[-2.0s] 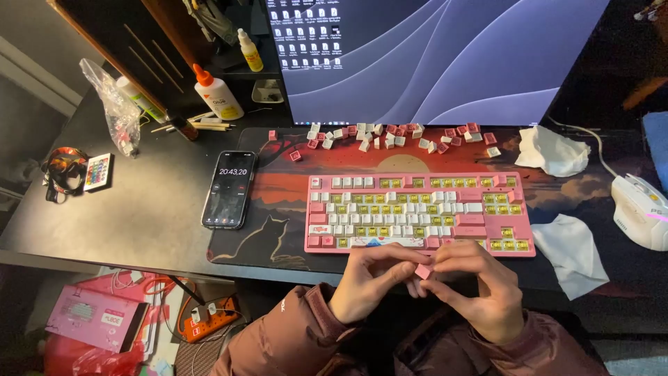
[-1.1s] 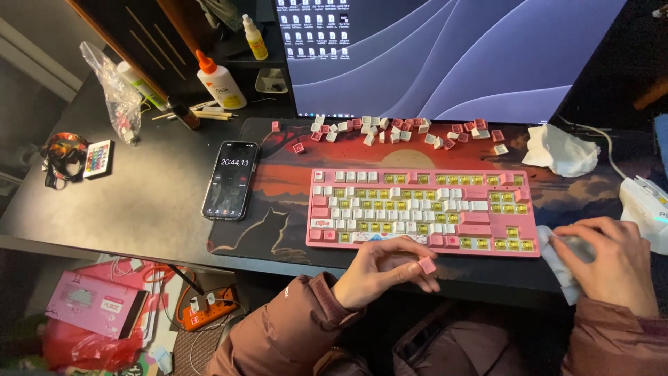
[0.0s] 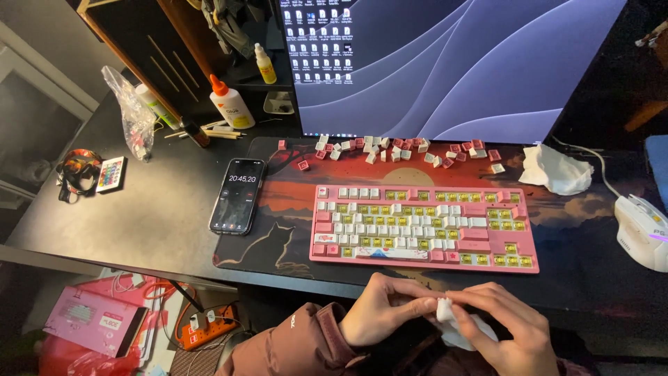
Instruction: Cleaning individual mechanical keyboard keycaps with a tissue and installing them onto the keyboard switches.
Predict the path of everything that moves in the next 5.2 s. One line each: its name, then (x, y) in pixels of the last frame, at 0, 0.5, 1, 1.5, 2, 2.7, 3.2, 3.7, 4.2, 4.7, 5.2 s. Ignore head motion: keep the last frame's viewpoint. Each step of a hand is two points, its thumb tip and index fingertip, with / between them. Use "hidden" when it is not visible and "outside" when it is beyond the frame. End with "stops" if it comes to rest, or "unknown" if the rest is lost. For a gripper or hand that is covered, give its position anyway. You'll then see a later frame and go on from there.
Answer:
smooth white wet wipe: (459, 326) (438, 339) (441, 338) (444, 343) (445, 343) (444, 342) (442, 339) (448, 340) (580, 282) (571, 275) (571, 275)
crumpled white tissue: (556, 170) (556, 170) (556, 170) (556, 170) (556, 170) (556, 170) (556, 170) (556, 170) (556, 170) (556, 170) (499, 204)
left hand: (435, 305)/(444, 300) (437, 309)/(446, 303) (439, 310)/(445, 311) (440, 318)/(443, 320) (440, 316)/(445, 319) (441, 312)/(448, 313) (439, 312)/(449, 311) (438, 312)/(445, 310) (406, 270)/(419, 285) (403, 269)/(416, 282) (403, 267)/(420, 276)
right hand: (452, 306)/(448, 296) (444, 322)/(443, 297) (449, 321)/(446, 306) (449, 333)/(449, 318) (448, 330)/(443, 314) (445, 321)/(444, 315) (445, 324)/(445, 318) (449, 329)/(443, 309) (611, 238)/(604, 224) (549, 207)/(569, 174) (518, 246)/(522, 241)

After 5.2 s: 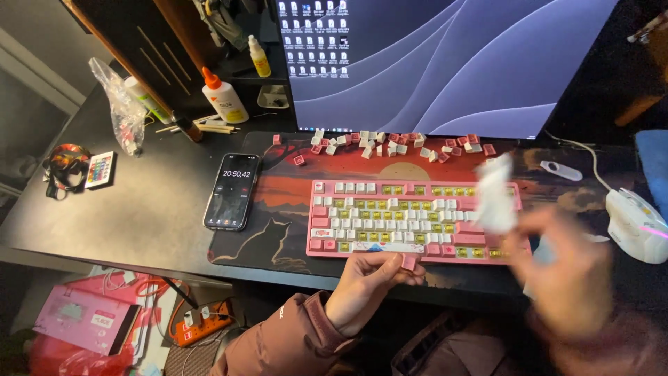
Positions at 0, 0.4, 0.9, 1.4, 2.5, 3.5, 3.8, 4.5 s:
pink keycap: (409, 262) hidden hidden hidden (413, 284) (492, 251) stops
crumpled white tissue: (496, 195) (401, 256) (409, 261) (411, 262) (427, 246) (284, 214) stops
left hand: (401, 258)/(417, 267) (405, 277)/(405, 264) (412, 285)/(414, 283) (417, 284)/(417, 286) (397, 263)/(401, 250) (276, 230)/(280, 221) (277, 229)/(284, 223) (279, 230)/(287, 223)
right hand: (513, 236)/(518, 231) (419, 276)/(424, 264) (424, 282)/(419, 274) (428, 273)/(432, 278) (412, 292)/(411, 277) (502, 265)/(495, 243) (500, 264)/(498, 245) (497, 264)/(495, 251)

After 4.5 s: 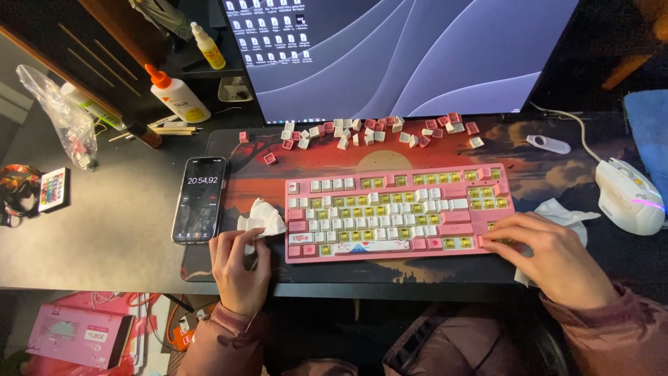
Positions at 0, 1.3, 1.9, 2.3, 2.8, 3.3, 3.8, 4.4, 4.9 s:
smooth white wet wipe: (562, 221) (562, 221) (562, 221) (548, 253) (542, 263) (437, 327) (431, 327) (425, 327) (434, 333)
white keycap: (476, 142) (423, 238) (410, 271) (413, 271) (412, 269) (424, 291) hidden hidden (416, 285)
left hand: (255, 239)/(262, 231) (377, 292)/(375, 263) (403, 280)/(412, 257) (409, 279)/(416, 254) (406, 276)/(415, 253) (420, 294)/(424, 282) (415, 296)/(426, 289) (415, 294)/(423, 285) (412, 290)/(416, 276)
right hand: (487, 252)/(484, 239) (436, 247)/(426, 215) (531, 233)/(530, 201) (560, 226)/(561, 218) (560, 237)/(558, 228) (432, 295)/(434, 285) (435, 295)/(437, 294) (429, 294)/(434, 289) (436, 309)/(450, 298)

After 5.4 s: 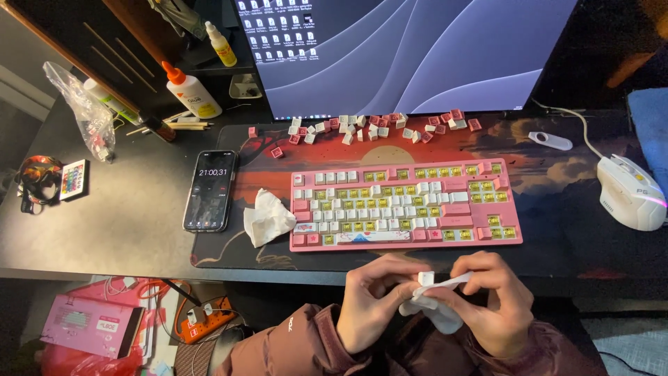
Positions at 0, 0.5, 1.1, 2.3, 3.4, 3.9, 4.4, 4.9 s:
smooth white wet wipe: (435, 303) (421, 287) (434, 287) (451, 283) (427, 293) (428, 295) (429, 296) (577, 241)
white keycap: (426, 279) (419, 275) hidden hidden hidden hidden hidden (354, 231)
left hand: (420, 283)/(426, 270) (418, 280)/(422, 265) (412, 281)/(411, 266) (414, 282)/(413, 269) (425, 285)/(426, 268) (424, 286)/(425, 268) (425, 288)/(426, 270) (352, 238)/(354, 223)
right hand: (427, 292)/(468, 292) (429, 285)/(431, 270) (420, 290)/(424, 276) (442, 290)/(435, 276) (430, 290)/(431, 281) (435, 291)/(434, 282) (433, 296)/(429, 285) (618, 205)/(615, 201)

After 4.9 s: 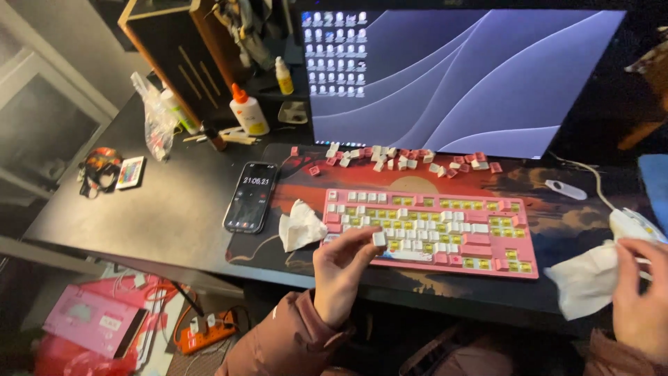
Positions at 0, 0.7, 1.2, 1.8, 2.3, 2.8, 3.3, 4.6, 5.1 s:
crumpled white tissue: (302, 226) (292, 228) (367, 202) (354, 239) (363, 242) (366, 246) (366, 278) (368, 254) (326, 199)
white keycap: (379, 239) (360, 237) (351, 220) hidden hidden hidden hidden hidden (321, 206)
left hand: (376, 245)/(379, 232) (357, 245)/(359, 226) (351, 229)/(350, 211) (359, 243)/(358, 239) (364, 245)/(363, 240) (350, 246)/(359, 235) (366, 275)/(359, 239) (367, 261)/(354, 225) (321, 211)/(301, 176)
right hand: (624, 250)/(621, 246) (296, 257)/(291, 214) (373, 219)/(378, 205) (360, 239)/(362, 236) (365, 243)/(364, 240) (371, 250)/(371, 223) (375, 282)/(370, 270) (373, 255)/(367, 253) (331, 212)/(324, 200)

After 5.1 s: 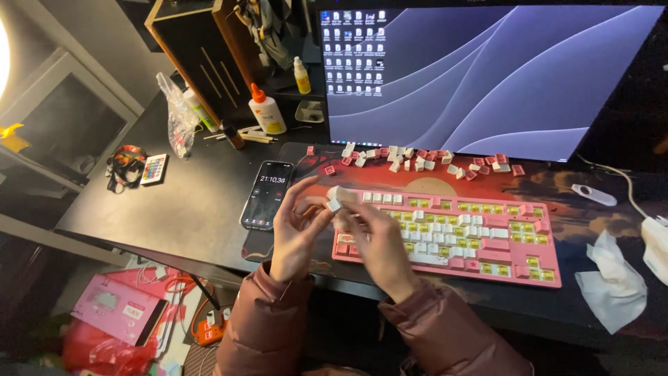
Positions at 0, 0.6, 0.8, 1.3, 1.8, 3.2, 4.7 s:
crumpled white tissue: (339, 198) (299, 192) stops
white keycap: (334, 206) (374, 237) (431, 240) (477, 239) (474, 243) (472, 243) hidden
left hand: (334, 210)/(315, 175) (372, 238)/(370, 199) (363, 225)/(375, 225) (344, 226)/(351, 237) (327, 221)/(336, 231) (325, 217)/(335, 224) unknown
right hand: (344, 212)/(338, 199) (376, 248)/(370, 234) (431, 257)/(432, 241) (479, 254)/(477, 233) (480, 257)/(477, 238) (477, 258)/(475, 240) (469, 262)/(475, 238)

